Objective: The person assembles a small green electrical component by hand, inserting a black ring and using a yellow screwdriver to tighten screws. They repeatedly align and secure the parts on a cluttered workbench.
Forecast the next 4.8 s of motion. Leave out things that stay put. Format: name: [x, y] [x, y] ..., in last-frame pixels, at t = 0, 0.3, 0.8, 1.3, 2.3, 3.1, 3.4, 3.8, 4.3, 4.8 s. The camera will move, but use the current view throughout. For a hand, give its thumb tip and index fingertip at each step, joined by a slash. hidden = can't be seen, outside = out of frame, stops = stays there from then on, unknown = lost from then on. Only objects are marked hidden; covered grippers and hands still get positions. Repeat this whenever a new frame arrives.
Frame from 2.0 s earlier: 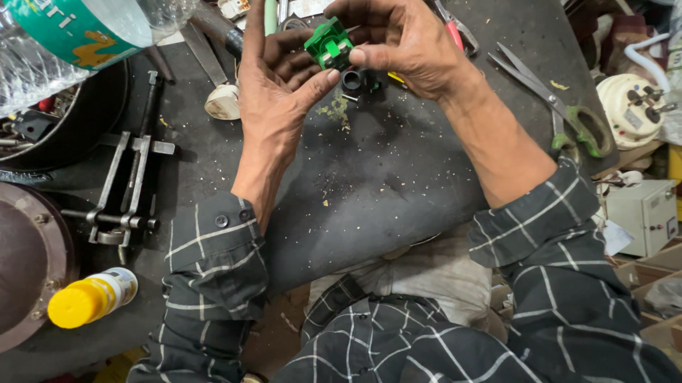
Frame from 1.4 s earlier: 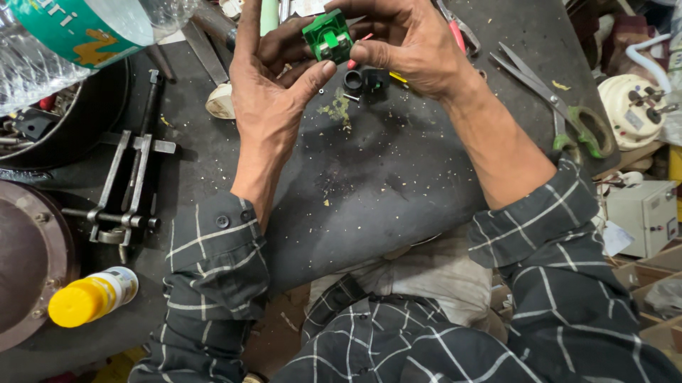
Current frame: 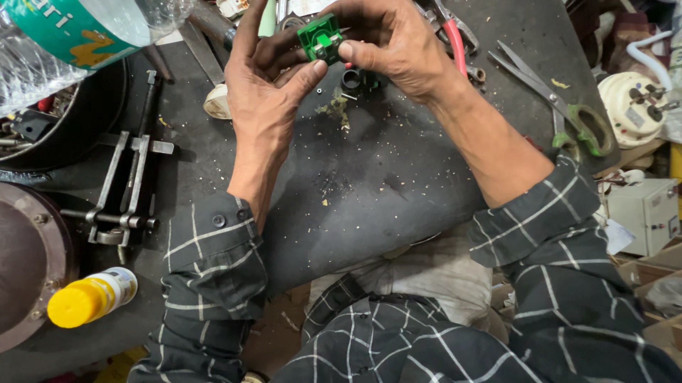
green switch block with metal terminals: [323, 43] [323, 42] [327, 44] [330, 44] [323, 45] [324, 47] [334, 31] [335, 44] [329, 46] [322, 40]
green square threaded base: [311, 32] [312, 32] [317, 32] [318, 31] [311, 36] [305, 48] [322, 68] [301, 90] stops
left hand: [343, 47]/outside [343, 46]/outside [348, 49]/outside [349, 47]/outside [344, 46]/outside [322, 20]/outside [340, 40]/outside [336, 44]/outside [334, 31]/outside [327, 32]/outside
right hand: [321, 45]/[305, 3] [320, 46]/outside [320, 46]/outside [322, 53]/outside [316, 47]/outside [313, 34]/[298, 4] outside [320, 7]/[308, 21] [327, 49]/[315, 21] [322, 41]/[304, 14]

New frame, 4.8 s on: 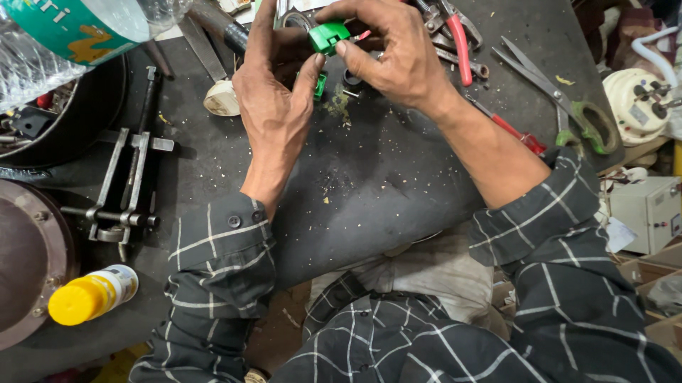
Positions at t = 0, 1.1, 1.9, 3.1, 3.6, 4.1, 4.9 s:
green switch block with metal terminals: [328, 36] [328, 52] [324, 77] [320, 76] [342, 41] [343, 52] [345, 54]
green square threaded base: [319, 86] [319, 86] [316, 89] [313, 91] [323, 83] [327, 64] [327, 64]
left hand: [334, 27]/outside [303, 32]/outside [330, 95]/outside [332, 92]/outside [345, 86]/outside [359, 64]/outside [353, 74]/outside
right hand: [329, 37]/[311, 10] [309, 63]/[301, 22] [323, 83]/[300, 49] [318, 87]/[294, 48] [330, 56]/[313, 10] [351, 63]/[319, 15] [334, 78]/[322, 28]

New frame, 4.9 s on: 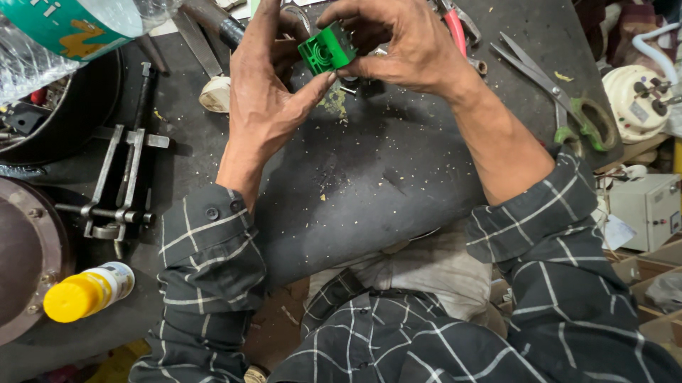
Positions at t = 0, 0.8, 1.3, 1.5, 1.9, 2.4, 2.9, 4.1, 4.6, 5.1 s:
green switch block with metal terminals: [337, 45] [331, 47] [329, 51] [329, 57] [304, 42] [298, 40] [298, 43] [303, 48] [287, 53] [282, 51]
green square threaded base: [318, 55] [313, 50] [309, 51] [306, 50] [283, 41] [281, 45] [283, 49] [318, 54] [308, 65] [305, 66]
small silver screw: [347, 90] [347, 90] [347, 90] [347, 90] [347, 90] [346, 65] [344, 39] [325, 48] [312, 58] [316, 50]
left hand: [345, 66]/outside [355, 59]/outside [347, 55]/outside [338, 41]/outside [297, 16]/outside [277, 25]/outside [278, 29]/outside [274, 36]/outside [257, 26]/[314, 17] [246, 26]/[318, 29]
right hand: [326, 70]/[312, 19] [338, 67]/[332, 26] [332, 72]/[331, 30] [332, 73]/[325, 31] [355, 57]/[354, 37] [348, 100]/[349, 76] [351, 44]/[352, 36] [336, 49]/[336, 34] [324, 59]/[327, 43] [330, 54]/[329, 39]

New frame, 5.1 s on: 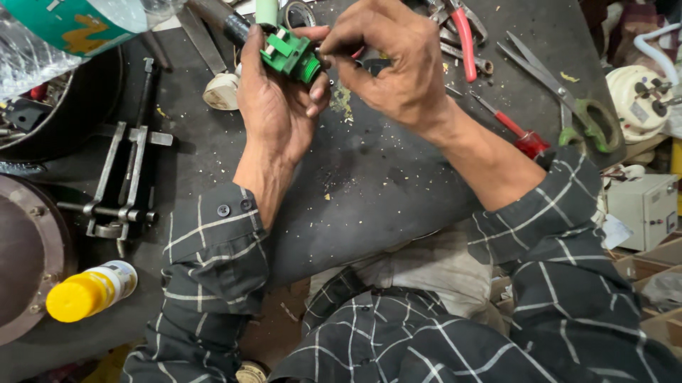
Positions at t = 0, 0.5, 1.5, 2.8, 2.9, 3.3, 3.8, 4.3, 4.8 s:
green switch block with metal terminals: [283, 51] [282, 50] [284, 50] [277, 41] [278, 38] [300, 33] [316, 49] [322, 56] [324, 56]
green square threaded base: [306, 67] [303, 63] [304, 64] [299, 56] [301, 51] [317, 45] [312, 65] stops
left hand: [248, 25]/[319, 31] [235, 20]/[315, 25] [234, 28]/[311, 32] [227, 22]/[291, 25] [228, 20]/[292, 21] [257, 12]/[310, 6] [291, 24]/[326, 16] [305, 36]/[327, 20] [307, 37]/[326, 11]
right hand: [331, 55]/[330, 41] [327, 58]/[342, 15] [316, 69]/[329, 9] [308, 75]/[300, 21] [310, 70]/[303, 16] [325, 60]/[323, 9] [336, 63]/[335, 23] [332, 82]/[324, 23] [334, 76]/[329, 29]

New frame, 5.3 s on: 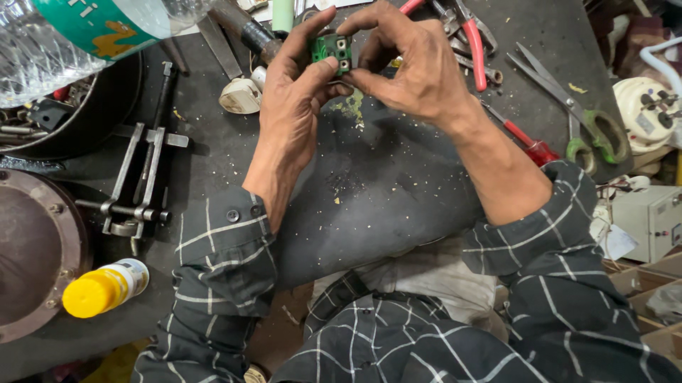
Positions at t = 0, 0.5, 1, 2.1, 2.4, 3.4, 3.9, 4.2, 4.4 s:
green switch block with metal terminals: [337, 53] [344, 45] [341, 43] [339, 43] [341, 43] [337, 39] stops
yellow screwdriver: [396, 63] [396, 63] [396, 63] [396, 63] [396, 63] [396, 63] [409, 64] [422, 50] hidden
left hand: [334, 63]/[328, 13] [347, 65]/[322, 9] [347, 65]/[317, 7] [349, 67]/[316, 8] [348, 65]/[314, 9] [340, 58]/[309, 8] [330, 57]/[297, 5] [332, 59]/[298, 4] [336, 62]/[301, 2]
right hand: [356, 73]/[350, 32] [381, 43]/[383, 32] [377, 49]/[378, 32] [363, 55]/[363, 46] [374, 53]/[368, 25] unknown

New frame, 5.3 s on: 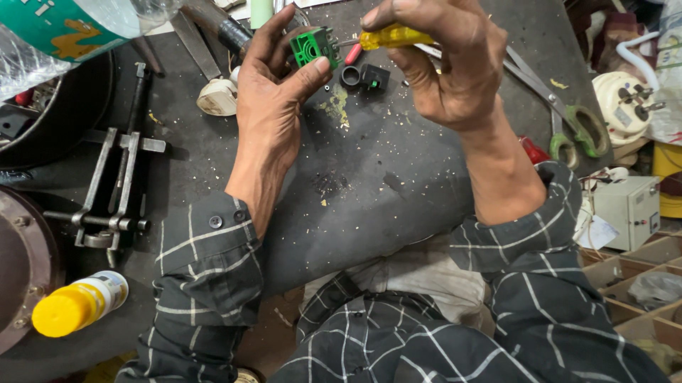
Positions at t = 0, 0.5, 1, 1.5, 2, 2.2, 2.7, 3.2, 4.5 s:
yellow screwdriver: [392, 38] hidden [374, 58] [374, 53] [372, 53] [372, 52] [360, 57] [352, 69] [338, 64]
left hand: [325, 67]/[290, 7] [326, 67]/[290, 7] [327, 68]/[291, 8] [327, 69]/[291, 9] [328, 70]/[290, 10] [326, 71]/[290, 11] [334, 77]/[295, 8] stops
right hand: [380, 45]/[404, 6] [390, 52]/[399, 19] [378, 55]/[393, 21] [370, 57]/[394, 12] [357, 63]/[384, 7] [356, 60]/[387, 10] [345, 69]/[368, 24] [347, 73]/[364, 31] [351, 69]/[362, 35]

